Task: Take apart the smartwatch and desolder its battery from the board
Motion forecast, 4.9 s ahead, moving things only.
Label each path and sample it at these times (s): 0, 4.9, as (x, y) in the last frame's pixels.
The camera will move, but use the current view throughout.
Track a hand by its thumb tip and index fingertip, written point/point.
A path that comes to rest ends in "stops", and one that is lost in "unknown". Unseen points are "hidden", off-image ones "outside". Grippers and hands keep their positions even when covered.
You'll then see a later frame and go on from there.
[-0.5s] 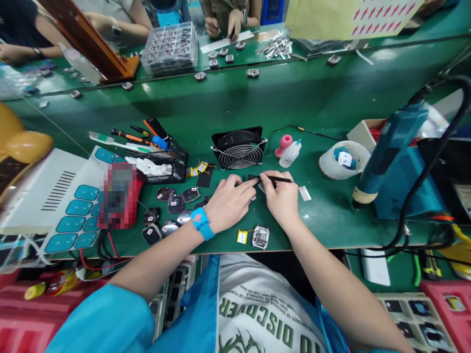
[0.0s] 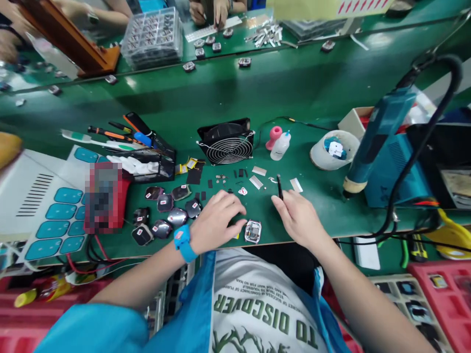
black tweezers: (280, 189) (232, 230)
left hand: (245, 218)/(245, 216) (251, 226)/(251, 230)
right hand: (274, 198)/(276, 211) (305, 246)/(306, 240)

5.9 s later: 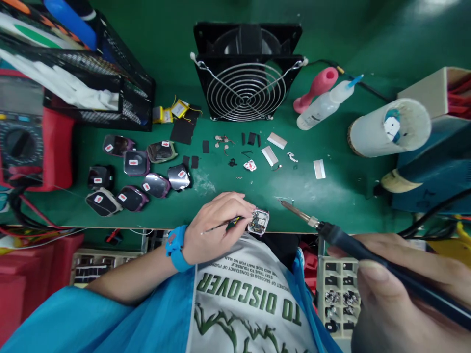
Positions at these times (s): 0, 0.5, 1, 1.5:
soldering iron: hidden hidden (342, 273) (335, 281)

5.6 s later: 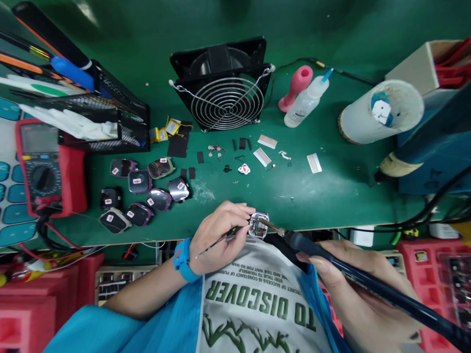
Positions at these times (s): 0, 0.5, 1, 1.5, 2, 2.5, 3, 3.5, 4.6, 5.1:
small yellow-edged battery: hidden hidden (233, 222) (221, 204) (216, 203) (211, 202) (207, 200) stops
black tweezers: (218, 240) (218, 240) (211, 222) (193, 228) (205, 221) (245, 230) (233, 220) (214, 224) (212, 217) (228, 231)
soldering iron: hidden hidden (350, 262) (278, 211) (295, 213) (309, 228) (320, 221) (302, 217) (302, 216) (291, 230)
left hand: (247, 225)/(250, 229) (247, 224)/(250, 229) (231, 212)/(232, 214) (220, 220)/(221, 223) (225, 220)/(233, 222) (254, 237)/(253, 231) (231, 225)/(238, 224) (242, 228)/(243, 232) (242, 215)/(243, 218) (255, 223)/(255, 222)

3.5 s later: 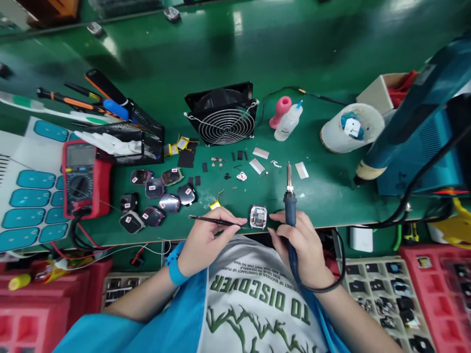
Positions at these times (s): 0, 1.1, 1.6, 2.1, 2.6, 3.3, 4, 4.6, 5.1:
black tweezers: (216, 221) (214, 215) (228, 226) (229, 224) (231, 227) (229, 226) (226, 233) stops
soldering iron: (291, 216) (291, 215) (282, 227) (281, 228) (280, 228) (280, 227) (280, 228) (280, 229) (301, 242)
left hand: (239, 225)/(241, 228) (239, 213)/(240, 216) (250, 220)/(250, 219) (253, 220)/(252, 219) (253, 220)/(253, 218) (250, 222)/(253, 221) (252, 226)/(252, 225) stops
right hand: (273, 229)/(274, 237) (270, 234)/(273, 238) (269, 245)/(265, 251) stops

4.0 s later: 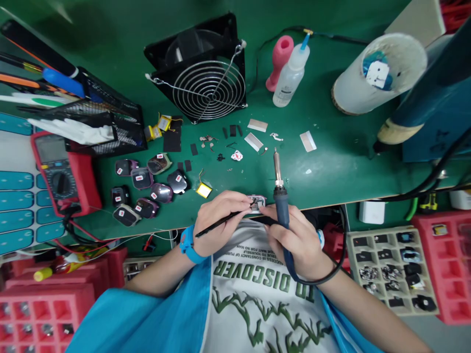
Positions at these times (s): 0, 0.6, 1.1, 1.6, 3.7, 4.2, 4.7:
soldering iron: (283, 211) (283, 211) (307, 225) (351, 250) hidden hidden (351, 255)

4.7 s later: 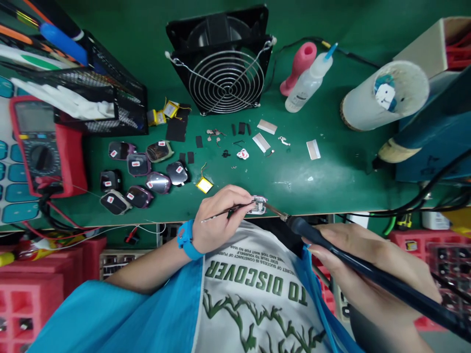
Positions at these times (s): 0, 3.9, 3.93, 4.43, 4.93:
opened smartwatch body: (258, 206) (257, 194) (257, 195) (247, 212) (307, 169)
black tweezers: (227, 211) (403, 176) (407, 180) (362, 180) (388, 188)
left hand: (252, 207)/(250, 206) (256, 196)/(265, 175) (256, 196)/(265, 175) (245, 213)/(255, 203) (304, 175)/(322, 157)
right hand: (310, 242)/(305, 238) (398, 174)/(347, 181) (412, 173)/(355, 181) (367, 166)/(342, 171) (414, 183)/(352, 180)

